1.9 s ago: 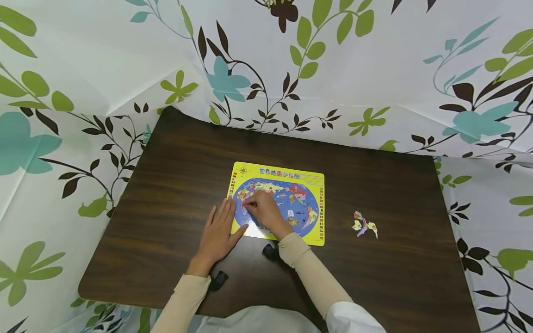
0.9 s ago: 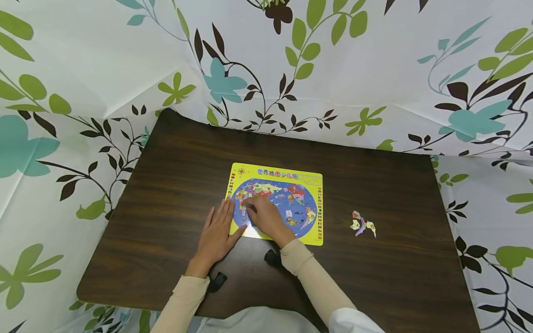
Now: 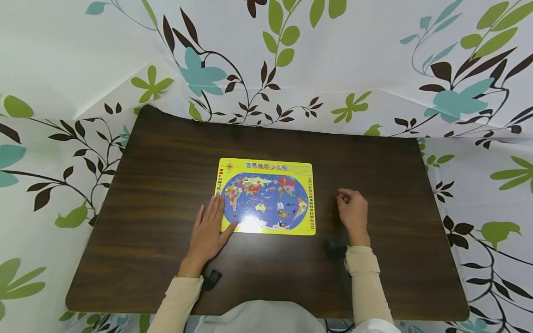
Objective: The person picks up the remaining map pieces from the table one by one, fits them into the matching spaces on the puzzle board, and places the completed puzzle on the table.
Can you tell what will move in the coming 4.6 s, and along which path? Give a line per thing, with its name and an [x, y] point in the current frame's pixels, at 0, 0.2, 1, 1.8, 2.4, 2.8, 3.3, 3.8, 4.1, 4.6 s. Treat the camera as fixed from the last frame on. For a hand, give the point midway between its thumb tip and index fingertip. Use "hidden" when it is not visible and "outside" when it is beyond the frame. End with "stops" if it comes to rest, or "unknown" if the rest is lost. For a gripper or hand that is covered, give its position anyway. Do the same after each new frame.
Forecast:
small multicolored map piece: [346, 202] [347, 201] [346, 202] [326, 194] [290, 189] [258, 192] [234, 193] [232, 194] stops
right hand: [338, 195] [349, 200] [347, 203] [325, 196] [291, 190] [256, 195] [232, 195] [228, 197] stops

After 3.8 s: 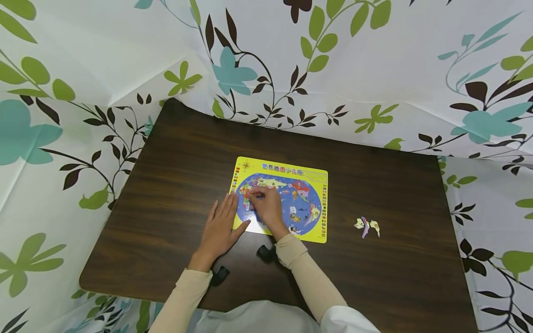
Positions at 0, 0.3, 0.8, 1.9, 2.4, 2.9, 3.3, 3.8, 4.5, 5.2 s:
pale yellow Australia map piece: [359, 223] [359, 223] [359, 223] [359, 223] [361, 221] [362, 222] [359, 222] [348, 215] [313, 203] [281, 199]
right hand: [244, 196] [243, 195] [242, 199] [319, 198] [363, 222] [362, 224] [359, 224] [349, 216] [314, 203] [279, 200]

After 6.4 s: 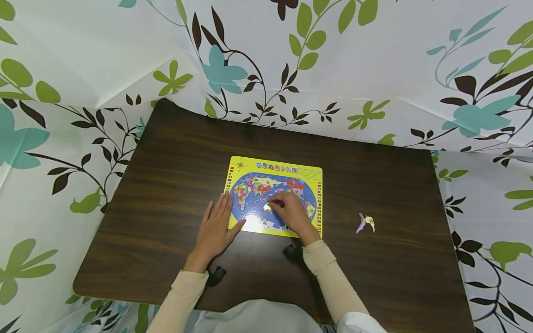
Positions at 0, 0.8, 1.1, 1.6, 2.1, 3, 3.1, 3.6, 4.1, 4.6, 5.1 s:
narrow purple map piece: [362, 223] [362, 223] [362, 223] [362, 223] [362, 223] [362, 223] [362, 223] [362, 220] [361, 218] [357, 218] [345, 218]
right hand: [265, 205] [265, 208] [264, 208] [266, 206] [265, 208] [290, 204] [308, 205] [365, 222] [365, 223] [364, 224] [347, 219]

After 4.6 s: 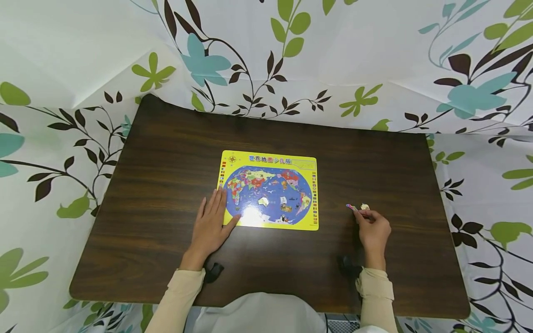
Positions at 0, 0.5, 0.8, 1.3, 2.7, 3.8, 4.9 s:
narrow purple map piece: [352, 208] [340, 209] [320, 210] [302, 207] stops
right hand: [359, 214] [343, 210] [324, 211] [308, 208] [304, 209] [298, 208] [323, 204]

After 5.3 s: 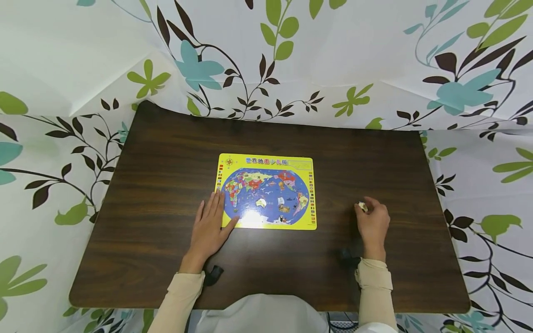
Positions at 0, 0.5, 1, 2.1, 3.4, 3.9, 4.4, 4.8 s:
yellow tapered South America map piece: [363, 206] [363, 206] [361, 207] [326, 201] [303, 201] stops
right hand: [360, 203] [365, 207] [365, 209] [328, 202] [305, 201] [305, 202] [304, 204] [303, 208]

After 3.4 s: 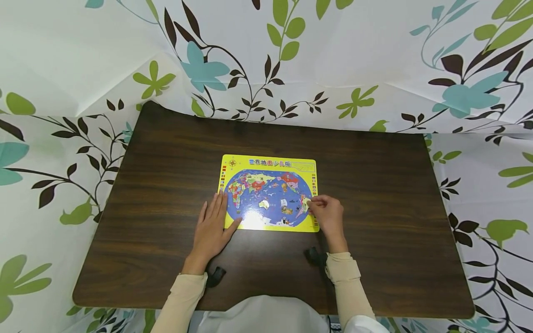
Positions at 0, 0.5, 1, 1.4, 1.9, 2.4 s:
right hand: [309, 202] [308, 204] [308, 205] [306, 210] [303, 212] unknown

